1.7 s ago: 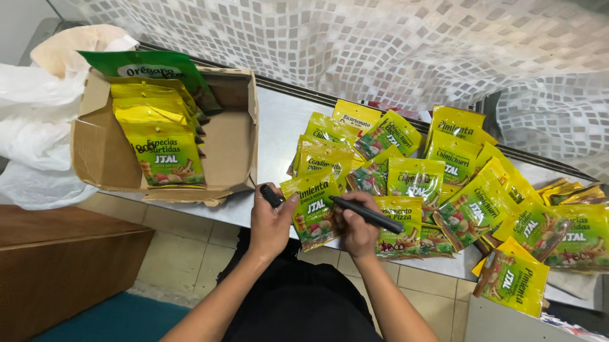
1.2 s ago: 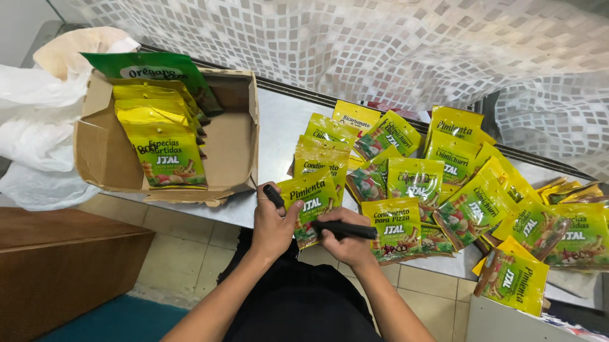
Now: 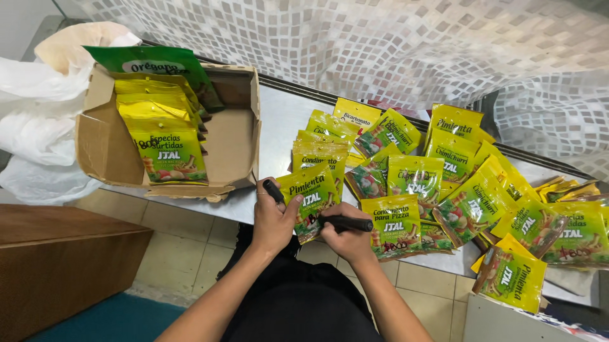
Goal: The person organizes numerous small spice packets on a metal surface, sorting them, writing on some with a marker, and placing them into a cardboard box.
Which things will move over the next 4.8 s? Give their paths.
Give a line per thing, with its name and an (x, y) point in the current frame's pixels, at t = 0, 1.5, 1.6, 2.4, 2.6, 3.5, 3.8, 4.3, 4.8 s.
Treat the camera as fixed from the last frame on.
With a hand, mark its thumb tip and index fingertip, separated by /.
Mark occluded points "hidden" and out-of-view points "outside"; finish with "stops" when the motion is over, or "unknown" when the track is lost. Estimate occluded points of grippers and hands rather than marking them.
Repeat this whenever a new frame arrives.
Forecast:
black marker: (346, 222) (363, 196) (352, 198) (344, 183) (370, 163) (376, 235) (367, 252) (356, 261) (338, 271)
black marker cap: (273, 191) (305, 207) (309, 212) (304, 212) (319, 200) (336, 258) (329, 272) (316, 272) (298, 243)
Pimienta spice packet: (310, 201) (324, 226) (324, 233) (307, 249) (279, 231) (217, 154) (220, 153) (241, 140) (219, 120)
left hand: (298, 199)/(282, 188) (305, 217)/(316, 203) (306, 219)/(320, 203) (286, 224)/(301, 195) (233, 209)/(241, 168) (215, 165)/(220, 143) (178, 143)/(219, 106) (195, 114)/(229, 98) (246, 218)/(261, 174)
right hand: (326, 218)/(322, 212) (332, 185)/(337, 198) (323, 191)/(334, 203) (306, 187)/(309, 204) (371, 141)/(351, 170) (363, 220)/(357, 226) (355, 234)/(352, 240) (352, 242)/(331, 250) (302, 258)/(303, 261)

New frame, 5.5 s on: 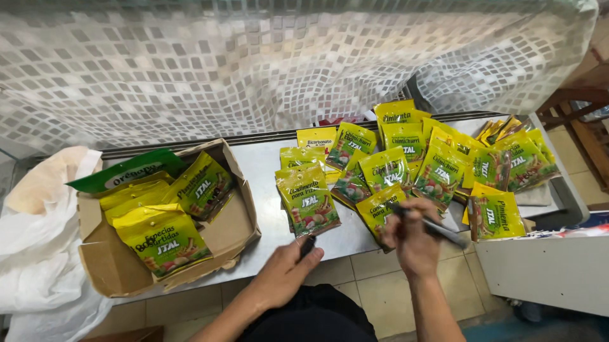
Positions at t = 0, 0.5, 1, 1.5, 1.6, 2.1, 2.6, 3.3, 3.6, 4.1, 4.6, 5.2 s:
black marker: (432, 226) (343, 231) (395, 235) (385, 235) (374, 227) (358, 237) (354, 246) (353, 243) (354, 245) (357, 242) (356, 249) (347, 249)
black marker cap: (306, 247) (297, 240) (312, 219) (317, 271) (322, 277) stops
Condimento para Pizza spice packet: (308, 200) (301, 195) (356, 208) (323, 215) stops
Especias Surtidas spice packet: hidden (283, 212) (271, 193) stops
left hand: (314, 248)/(292, 234) (329, 259)/(319, 244) (300, 229)/(308, 212) (310, 270)/(321, 263) (316, 270)/(325, 265) (307, 266)/(316, 253) (314, 262)/(319, 260) (308, 262)/(322, 255) (306, 262)/(321, 255) (306, 263)/(319, 257) (309, 268)/(324, 258) (309, 269)/(321, 256)
right hand: (358, 208)/(352, 204) (370, 212)/(376, 209) (350, 232)/(362, 225) (357, 218)/(350, 213) (341, 215)/(346, 209) (352, 234)/(351, 226) (335, 240)/(333, 235) (327, 242)/(328, 237) (334, 238)/(334, 233) (337, 234)/(338, 229) (330, 246)/(332, 240) (324, 239)/(324, 234)

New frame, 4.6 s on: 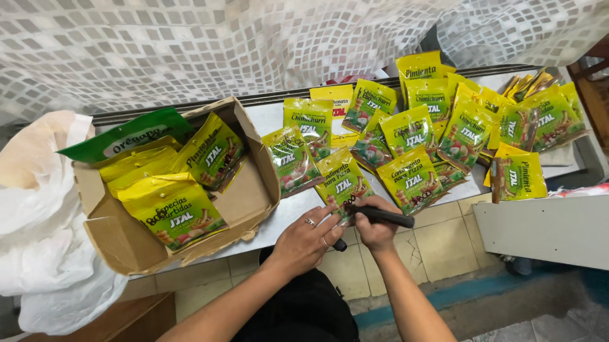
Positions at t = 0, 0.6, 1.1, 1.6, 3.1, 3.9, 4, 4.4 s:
black marker: (382, 216) (373, 216) (394, 219) (418, 249) (328, 200) stops
black marker cap: (339, 245) (340, 242) (330, 238) (367, 253) (323, 214) stops
Pimienta spice packet: (211, 153) (211, 153) (211, 153) (211, 153) (211, 153) (214, 144) (218, 139) hidden
Condimento para Pizza spice packet: (344, 183) (344, 183) (345, 188) (345, 188) (348, 149) (236, 164) (235, 148) (226, 144)
left hand: (332, 236)/(347, 225) (331, 236)/(345, 223) (339, 251)/(335, 236) (389, 264)/(369, 274) (355, 223)/(324, 180) (195, 156)/(178, 150) (196, 151)/(182, 122) (211, 132)/(201, 131)
right hand: (352, 213)/(354, 207) (347, 206)/(346, 201) (387, 229)/(366, 229) (399, 242)/(393, 256) (361, 140)/(362, 136) (247, 138)/(252, 135) (248, 137)/(256, 133) (242, 136)/(250, 133)

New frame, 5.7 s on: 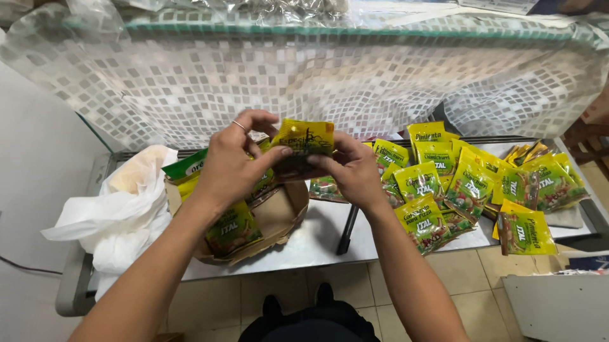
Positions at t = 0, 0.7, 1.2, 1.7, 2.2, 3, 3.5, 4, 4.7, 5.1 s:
black marker: (349, 224) (349, 224) (358, 224) (367, 223) (404, 250) (459, 258) (465, 181) (380, 222) (375, 232) (376, 231)
black marker cap: (343, 245) (343, 245) (353, 249) (364, 254) (376, 259) (417, 300) (353, 281) (326, 241) stops
Especias Surtidas spice packet: (304, 149) (259, 198) (263, 181) (262, 189) stops
Chimichurri spice packet: (326, 186) (326, 186) (341, 173) (352, 191) (349, 212) (349, 212) (349, 212) (342, 212) stops
left hand: (284, 153)/(259, 107) (247, 192)/(239, 188) (289, 199)/(251, 165) (353, 248)/(333, 215) (393, 264)/(387, 264) (424, 262)/(415, 312) (370, 253)/(348, 268) (346, 238)/(332, 234) (351, 240)/(332, 237) (352, 241)/(332, 236)
right hand: (308, 156)/(311, 141) (345, 228)/(333, 222) (334, 219)/(333, 205) (387, 235)/(375, 226) (391, 251)/(402, 245) (458, 259)/(469, 245) (450, 155)/(458, 155) (359, 224)/(372, 218) (355, 232)/(364, 230) (356, 232)/(367, 230)

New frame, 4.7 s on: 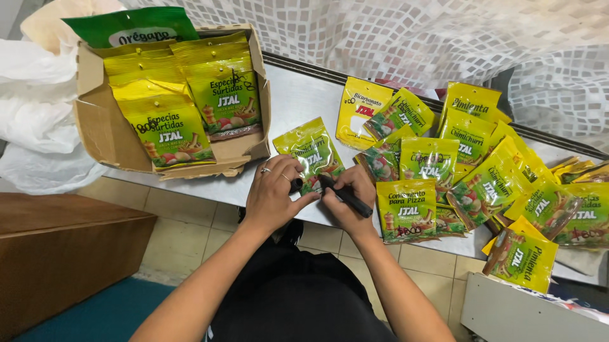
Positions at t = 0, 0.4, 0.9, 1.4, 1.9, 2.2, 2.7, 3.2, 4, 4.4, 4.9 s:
black marker: (346, 196) (349, 196) (353, 193) (347, 202) (335, 198) (355, 196) (365, 222) (316, 144) (294, 155) (302, 162) (327, 189)
black marker cap: (296, 184) (296, 184) (296, 183) (295, 184) (297, 185) (292, 186) (322, 223) (296, 184) (282, 185) (286, 184) (296, 198)
Chimichurri spice packet: (310, 158) (308, 157) (309, 157) (309, 158) (308, 159) (305, 159) (312, 164) (314, 162) (313, 179) stops
left hand: (316, 195)/(295, 184) (317, 196)/(295, 183) (317, 196)/(294, 184) (317, 201)/(295, 182) (315, 201)/(295, 181) (316, 201)/(294, 191) (333, 236)/(333, 221) (305, 185)/(297, 160) (289, 194)/(285, 160) (284, 192)/(293, 164) (297, 213)/(303, 196)
right hand: (325, 187)/(336, 189) (326, 188)/(338, 190) (337, 183)/(348, 184) (322, 192)/(335, 195) (317, 194)/(329, 195) (350, 190)/(353, 193) (352, 208)/(351, 224) (312, 244)/(315, 198) (346, 191)/(357, 180) (347, 187)/(353, 177) (322, 201)/(319, 195)

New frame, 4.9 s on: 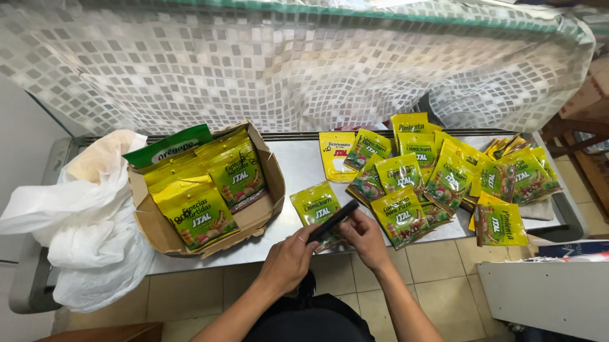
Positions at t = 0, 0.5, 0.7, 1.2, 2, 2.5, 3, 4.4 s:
black marker: (336, 219) (379, 218) (359, 231) (356, 230) (382, 230) (388, 260) (355, 236) (391, 246)
black marker cap: (314, 236) (309, 235) (316, 230) (314, 230) (314, 242) (344, 271) (329, 266) (353, 260)
left hand: (320, 246)/(319, 232) (329, 239)/(316, 224) (328, 246)/(318, 227) (328, 247)/(317, 228) (321, 254)/(323, 250) (353, 277)/(347, 271) (338, 270)/(329, 266) (365, 268)/(355, 264)
right hand: (336, 229)/(331, 226) (352, 219)/(350, 209) (341, 233)/(338, 225) (336, 234)/(334, 225) (371, 238)/(359, 234) (370, 256)/(360, 267) (340, 239)/(339, 232) (369, 245)/(363, 258)

